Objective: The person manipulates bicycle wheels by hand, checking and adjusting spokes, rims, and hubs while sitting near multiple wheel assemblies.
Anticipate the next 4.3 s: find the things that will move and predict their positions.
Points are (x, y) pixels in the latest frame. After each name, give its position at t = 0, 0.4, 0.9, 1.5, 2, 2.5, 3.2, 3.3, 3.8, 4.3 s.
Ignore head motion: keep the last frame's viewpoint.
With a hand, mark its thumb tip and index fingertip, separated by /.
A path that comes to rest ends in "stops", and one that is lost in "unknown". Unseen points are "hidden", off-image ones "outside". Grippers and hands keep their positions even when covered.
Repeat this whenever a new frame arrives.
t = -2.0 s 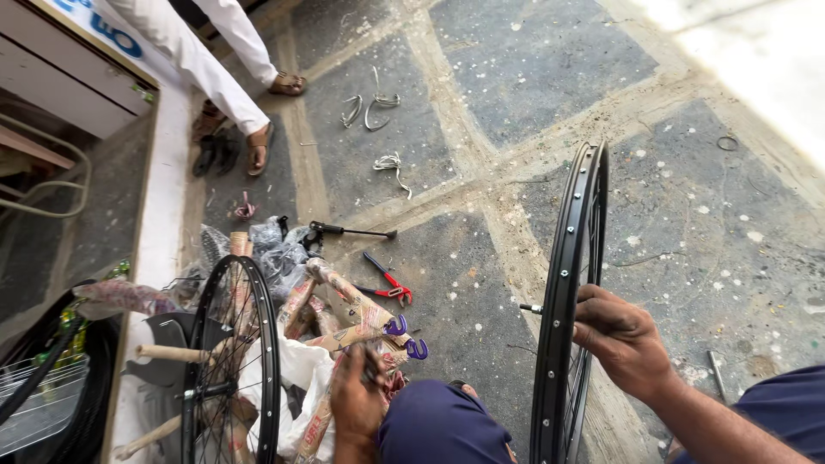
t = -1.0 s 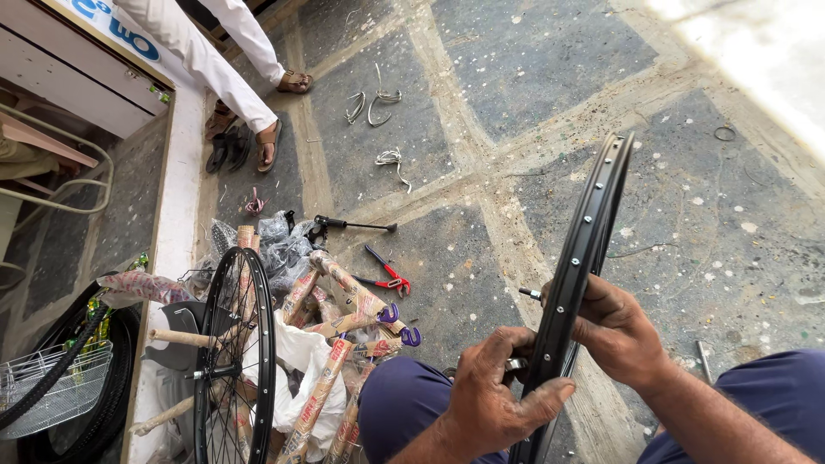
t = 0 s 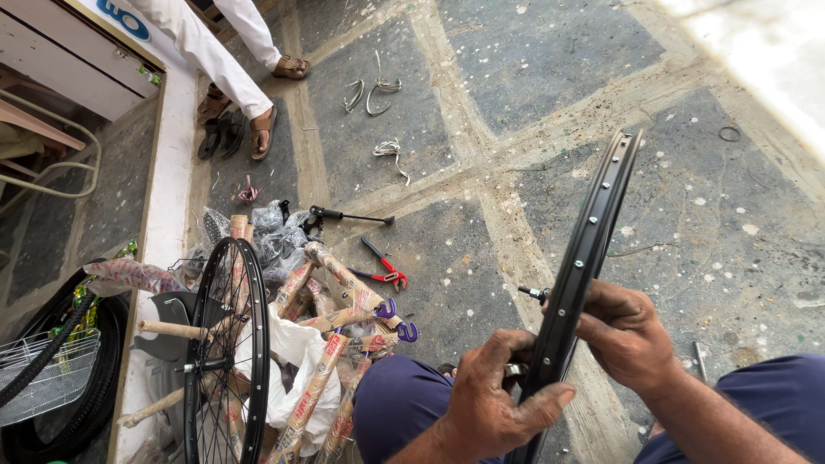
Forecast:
black bicycle wheel with sprocket: (575, 302) (542, 304) (534, 316) (517, 304) (506, 294) (522, 291) (496, 268) (493, 266) (494, 269) (496, 272)
small round metal spoke wrench: (512, 371) (470, 365) (423, 359) (500, 279) (513, 248) (506, 282) (454, 314) (451, 321) (449, 334) (449, 336)
left hand: (567, 390)/(538, 350) (490, 372)/(480, 349) (423, 376)/(414, 322) (459, 327)/(428, 286) (453, 356)/(424, 320) (449, 300)/(426, 280) (419, 257)/(401, 243) (417, 247)/(399, 242) (417, 238)/(403, 244) (419, 238)/(403, 243)
right hand: (577, 318)/(560, 304) (498, 371)/(485, 337) (449, 383)/(426, 349) (501, 288)/(500, 271) (511, 243)/(512, 242) (507, 281)/(510, 278) (454, 330)/(456, 317) (452, 339)/(452, 323) (455, 347)/(446, 333) (456, 352)/(447, 339)

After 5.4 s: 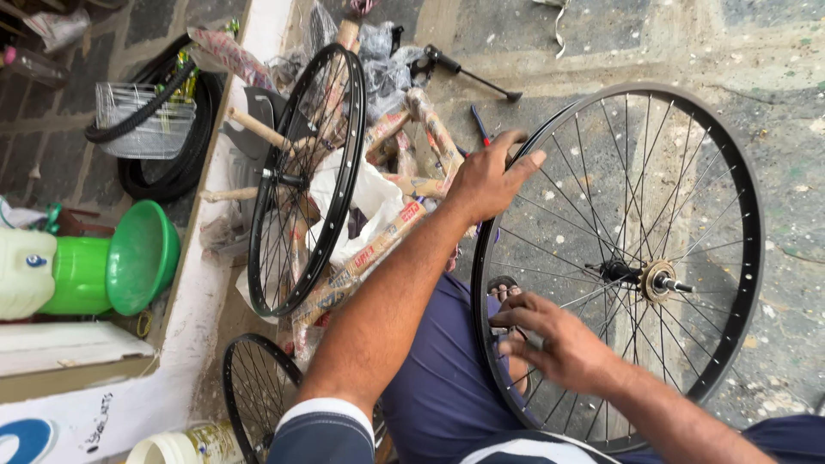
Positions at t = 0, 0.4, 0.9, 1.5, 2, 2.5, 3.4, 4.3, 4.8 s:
black bicycle wheel with sprocket: (620, 268) (615, 275) (619, 276) (618, 280) (621, 288) (623, 294) (616, 286) (624, 291) (632, 292)
small round metal spoke wrench: (511, 330) (516, 327) (498, 311) (496, 314) (498, 322) (507, 312) (498, 306) (502, 311) (529, 306)
left hand: (544, 155)/(523, 134) (525, 209)/(509, 156) (517, 227)/(502, 184) (524, 189)/(506, 202) (570, 159)/(544, 142) (525, 219)/(498, 185) (523, 212)/(499, 181) (574, 165)/(545, 139) (529, 225)/(519, 180)
right hand: (502, 350)/(490, 322) (523, 346)/(521, 327) (503, 319)/(502, 307) (495, 329)/(490, 308) (497, 340)/(496, 318) (505, 332)/(504, 313) (490, 327)/(491, 294) (507, 327)/(502, 308) (527, 319)/(525, 302)

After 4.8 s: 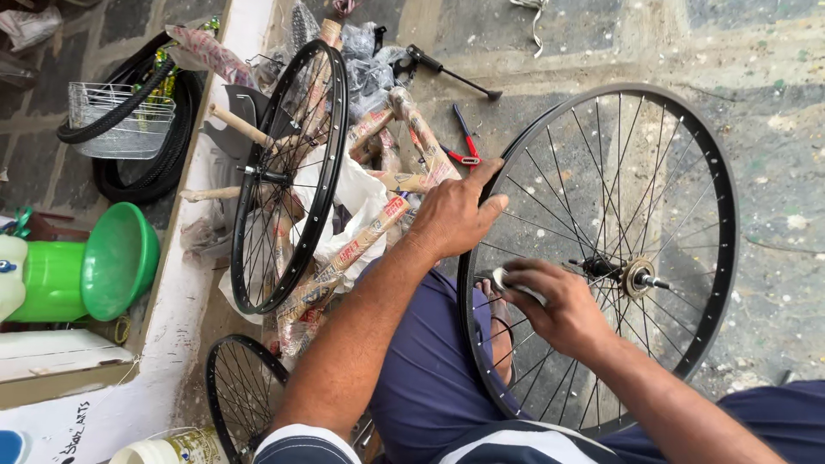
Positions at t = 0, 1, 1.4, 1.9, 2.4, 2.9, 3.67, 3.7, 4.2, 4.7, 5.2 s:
small round metal spoke wrench: (504, 280) (485, 272) (481, 269) (480, 271) (484, 274) (507, 274) (481, 265) (483, 264) (486, 273) (503, 321) (483, 272)
left hand: (503, 202)/(493, 161) (500, 195)/(492, 155) (501, 193)/(494, 153) (500, 193)/(493, 154) (503, 191)/(496, 152) (534, 154)/(527, 118) (498, 188)/(490, 164) (497, 186)/(490, 163) (549, 148)/(551, 108) (503, 217)/(497, 167) (502, 207)/(496, 159)
right hand: (502, 292)/(501, 276) (473, 290)/(470, 262) (473, 286)/(475, 273) (473, 285)/(485, 271) (479, 290)/(486, 259) (505, 279)/(504, 262) (481, 282)/(484, 254) (479, 282)/(483, 251) (483, 282)/(482, 266) (508, 332)/(502, 315) (490, 271)/(482, 267)

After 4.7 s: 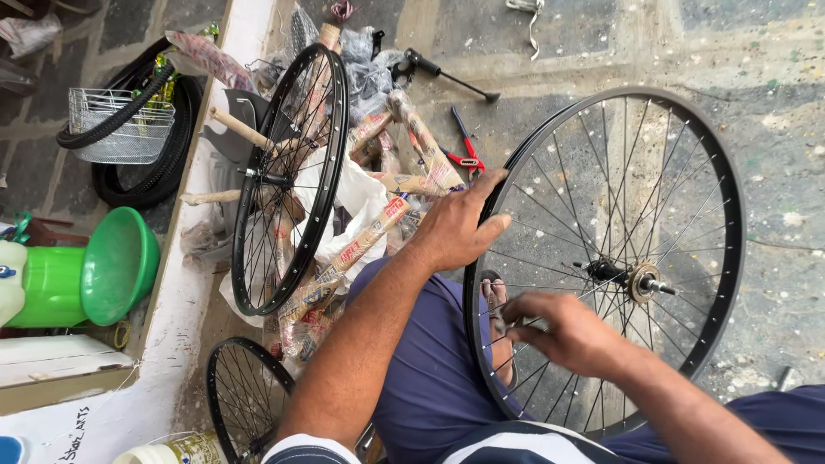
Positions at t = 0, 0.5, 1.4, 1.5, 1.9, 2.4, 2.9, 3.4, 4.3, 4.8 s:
black bicycle wheel with sprocket: (606, 267) (603, 257) (607, 251) (607, 253) (610, 254) (612, 257) (605, 255) (599, 247) stops
small round metal spoke wrench: (507, 322) (487, 274) (491, 274) (493, 276) (494, 277) (506, 284) (489, 270) stops
left hand: (506, 219)/(499, 170) (504, 210)/(499, 162) (510, 208)/(505, 163) (510, 208)/(506, 161) (514, 205)/(505, 163) (547, 158)/(542, 118) (506, 205)/(497, 165) (506, 204)/(498, 164) stops
right hand: (512, 333)/(506, 316) (493, 272)/(485, 269) (486, 288)/(496, 275) (494, 292)/(503, 271) (491, 290)/(499, 262) (510, 298)/(509, 283) (488, 272)/(489, 269) (494, 259)/(492, 264) (485, 287)/(493, 274) (493, 290)/(504, 263)

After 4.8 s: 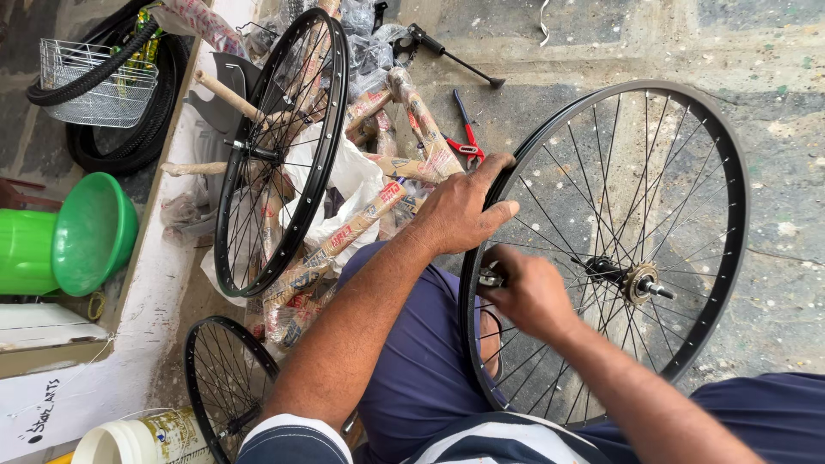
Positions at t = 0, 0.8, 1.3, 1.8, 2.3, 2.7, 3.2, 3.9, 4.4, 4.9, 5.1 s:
small round metal spoke wrench: (490, 277) (491, 276) (497, 273) (520, 265) (482, 279) (483, 276) (486, 277) (490, 277) (523, 258) (483, 267) (486, 267)
left hand: (517, 207)/(509, 158) (517, 205)/(509, 156) (564, 158)/(547, 115) (515, 199)/(507, 152) (507, 205)/(501, 160) (508, 204)/(502, 157) (512, 205)/(506, 157) (531, 180)/(518, 142) (520, 187)/(512, 147) (507, 196)/(502, 152) (506, 197)/(500, 152)
right hand: (490, 292)/(503, 265) (484, 292)/(493, 259) (483, 289)/(483, 260) (519, 290)/(521, 268) (488, 282)/(479, 277) (477, 292)/(479, 276) (481, 291)/(493, 278) (484, 295)/(481, 270) (526, 285)/(529, 263) (481, 274)/(475, 262) (482, 281)/(492, 253)

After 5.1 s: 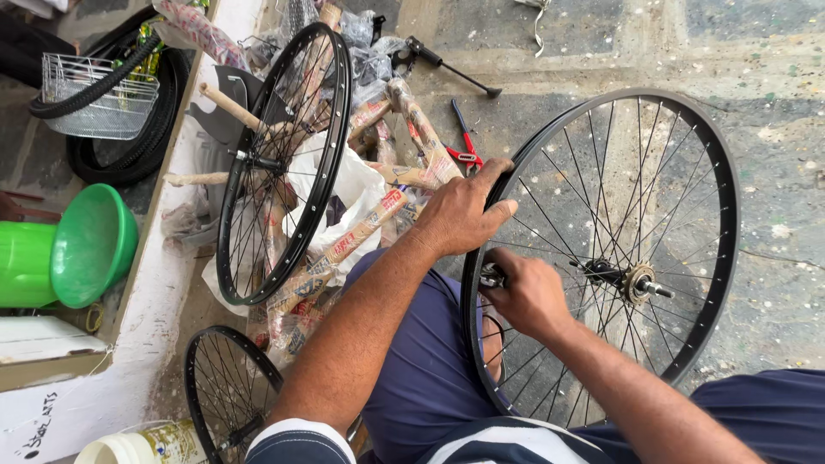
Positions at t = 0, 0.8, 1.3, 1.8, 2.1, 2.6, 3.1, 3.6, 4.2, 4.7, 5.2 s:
left hand: (510, 207)/(504, 163) (519, 204)/(510, 162) (519, 207)/(509, 162) (522, 205)/(513, 164) (525, 204)/(515, 160) (574, 149)/(573, 109) (515, 213)/(508, 165) (509, 211)/(502, 163) (515, 209)/(508, 161) (524, 195)/(518, 158) (531, 179)/(518, 151)
right hand: (488, 290)/(496, 262) (488, 296)/(494, 267) (483, 290)/(497, 279) (493, 293)/(506, 268) (492, 287)/(506, 272) (507, 296)/(505, 278) (493, 299)/(495, 283) (482, 297)/(491, 275) (481, 297)/(485, 285) (489, 295)/(497, 277) (485, 297)/(491, 260)

